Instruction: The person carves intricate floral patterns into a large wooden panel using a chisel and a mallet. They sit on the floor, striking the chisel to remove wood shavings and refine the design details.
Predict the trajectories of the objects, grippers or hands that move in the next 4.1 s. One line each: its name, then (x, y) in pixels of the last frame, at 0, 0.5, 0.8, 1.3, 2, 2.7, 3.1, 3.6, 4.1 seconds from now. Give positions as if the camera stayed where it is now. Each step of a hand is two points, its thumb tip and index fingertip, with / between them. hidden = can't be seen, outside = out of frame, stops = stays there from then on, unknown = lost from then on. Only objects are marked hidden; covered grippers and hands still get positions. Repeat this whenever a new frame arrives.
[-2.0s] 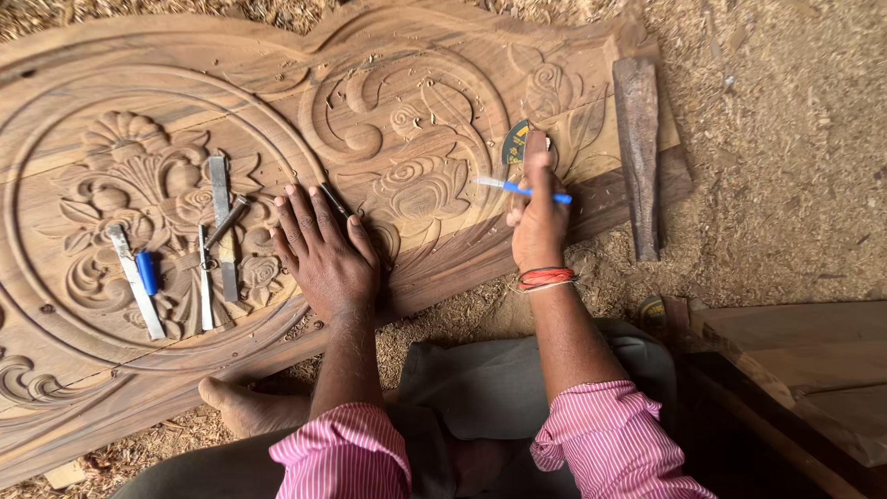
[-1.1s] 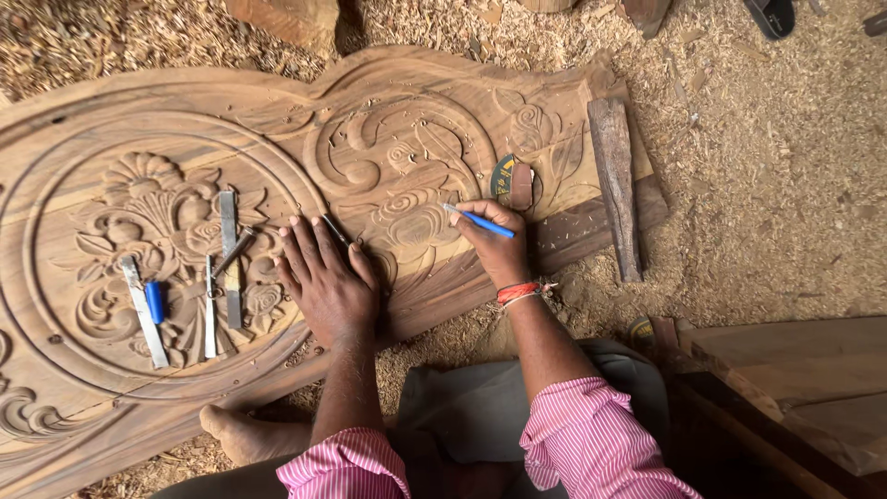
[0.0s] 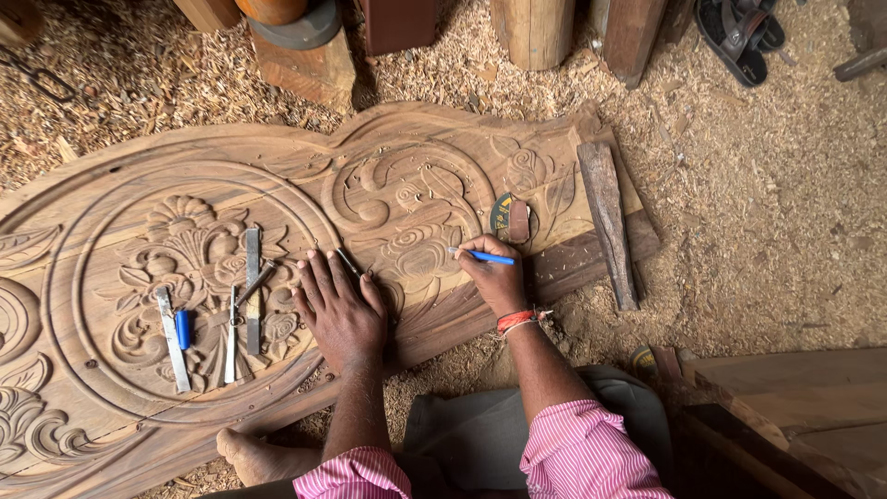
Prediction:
right hand: (460, 252)/(462, 252) (458, 259)/(462, 258) (457, 263)/(461, 262) (458, 249)/(459, 237) (461, 235)/(460, 233) (463, 238)/(462, 236) (464, 238)/(462, 235) (466, 240)/(466, 243) (466, 242)/(468, 249)

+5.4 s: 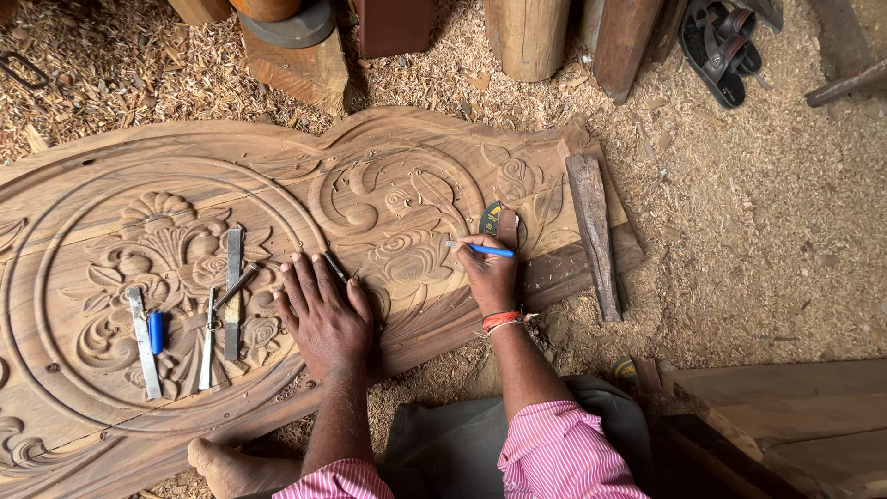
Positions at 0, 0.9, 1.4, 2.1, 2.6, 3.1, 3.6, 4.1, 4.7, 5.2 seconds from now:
right hand: (459, 247)/(459, 241) (459, 246)/(460, 241) (459, 249)/(459, 246) (459, 254)/(459, 254) (459, 254)/(459, 255) (459, 256)/(459, 259) (457, 261)/(459, 263) (460, 258)/(460, 259) (460, 254)/(460, 251) (464, 249)/(464, 243)

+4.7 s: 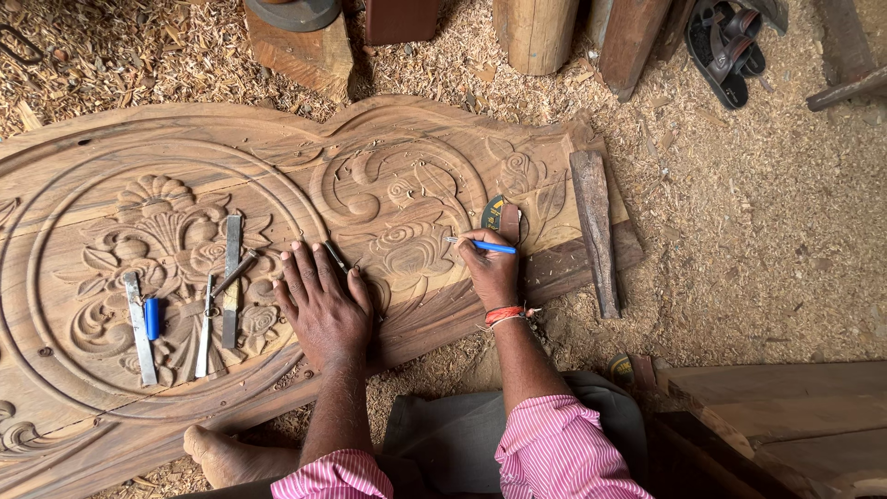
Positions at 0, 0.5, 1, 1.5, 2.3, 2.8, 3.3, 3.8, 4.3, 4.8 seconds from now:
blue-handled carving knife: (482, 245) (484, 241) (475, 245) (479, 246) (480, 249) (479, 254) (472, 247) (458, 252) (458, 253) (465, 252)
right hand: (460, 243)/(460, 240) (464, 238)/(464, 232) (451, 243)/(452, 239) (457, 246)/(457, 246) (459, 249)/(458, 249) (457, 253)/(460, 255) (450, 250)/(451, 240) (438, 255)/(438, 245) (436, 255)/(437, 245) (445, 251)/(446, 246)

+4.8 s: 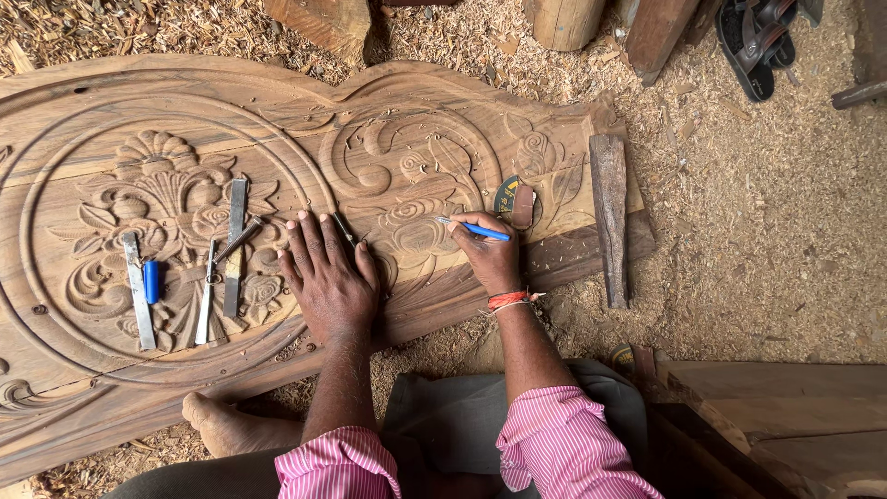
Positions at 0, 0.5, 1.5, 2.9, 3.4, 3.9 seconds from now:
blue-handled carving knife: (474, 229) (480, 231) (483, 237) (490, 217) (496, 211) (478, 219)
right hand: (453, 227)/(454, 222) (459, 226)/(461, 224) (461, 237)/(463, 238) (481, 202)/(466, 185) (490, 199)/(479, 187) (459, 215)/(460, 208)

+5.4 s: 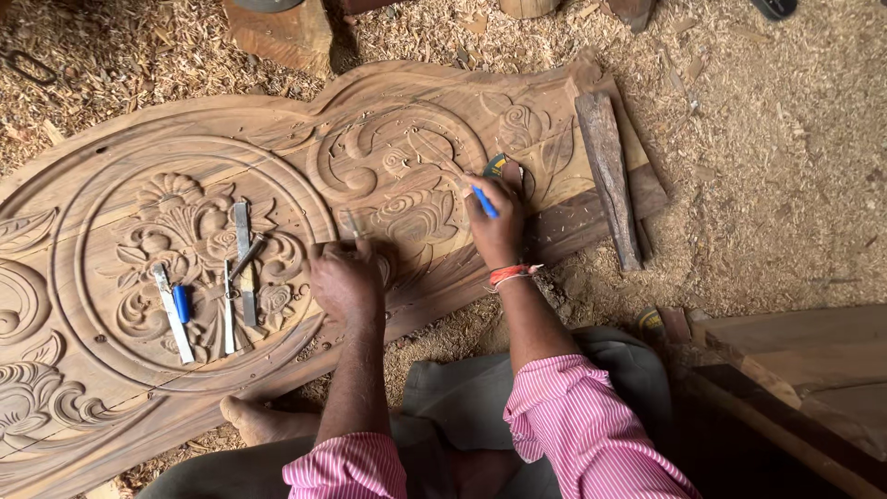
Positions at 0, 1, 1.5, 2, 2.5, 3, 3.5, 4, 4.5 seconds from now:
blue-handled carving knife: (480, 195) (448, 183) stops
thin dark metal chisel: (353, 230) (478, 180) (462, 214) (461, 216) (441, 215) (349, 206) (383, 191) (375, 146) (387, 141)
left hand: (360, 235)/(350, 258) (418, 232)/(404, 198) (420, 231)/(408, 200) (422, 232)/(408, 200) (444, 237)/(439, 220) (369, 211)/(369, 212) (399, 195)/(392, 187) (403, 169)/(393, 160) (408, 173)/(399, 166)
right hand: (468, 193)/(468, 178) (462, 185)/(461, 183) (444, 207)/(444, 201) (445, 212)/(445, 205) (442, 225)/(442, 213) (493, 220)/(492, 204) (441, 210)/(440, 207) (461, 213)/(465, 210) (461, 215)/(465, 211)

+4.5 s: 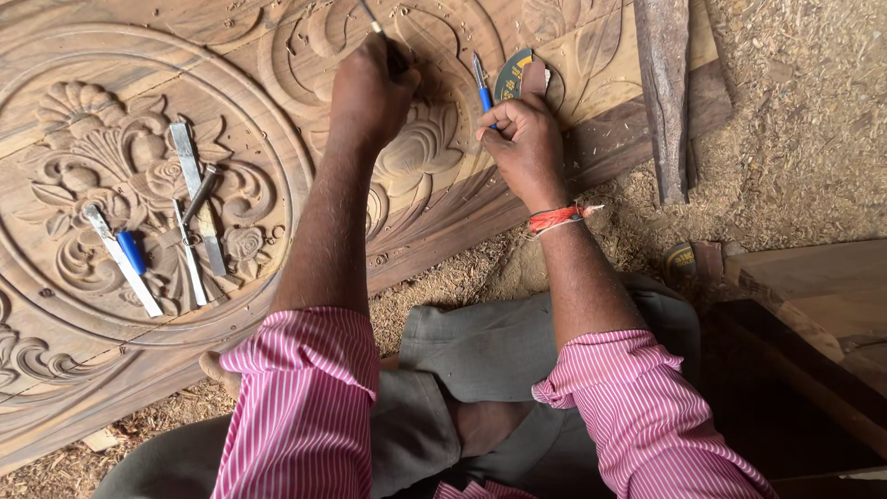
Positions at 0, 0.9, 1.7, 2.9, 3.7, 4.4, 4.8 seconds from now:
blue-handled carving knife: (484, 91) (484, 91) (484, 91) (484, 91) (486, 103) (563, 288) (530, 226)
thin dark metal chisel: (378, 29) (435, 96) (422, 79) hidden (383, 100) stops
left hand: (410, 75)/(397, 65) (441, 87)/(438, 64) (408, 62)/(404, 62) unknown
right hand: (482, 130)/(486, 126) (481, 128)/(486, 125) (480, 126)/(485, 121) (481, 123)/(485, 118) (485, 114)/(494, 83) (567, 242)/(541, 229) (527, 179)/(511, 171)

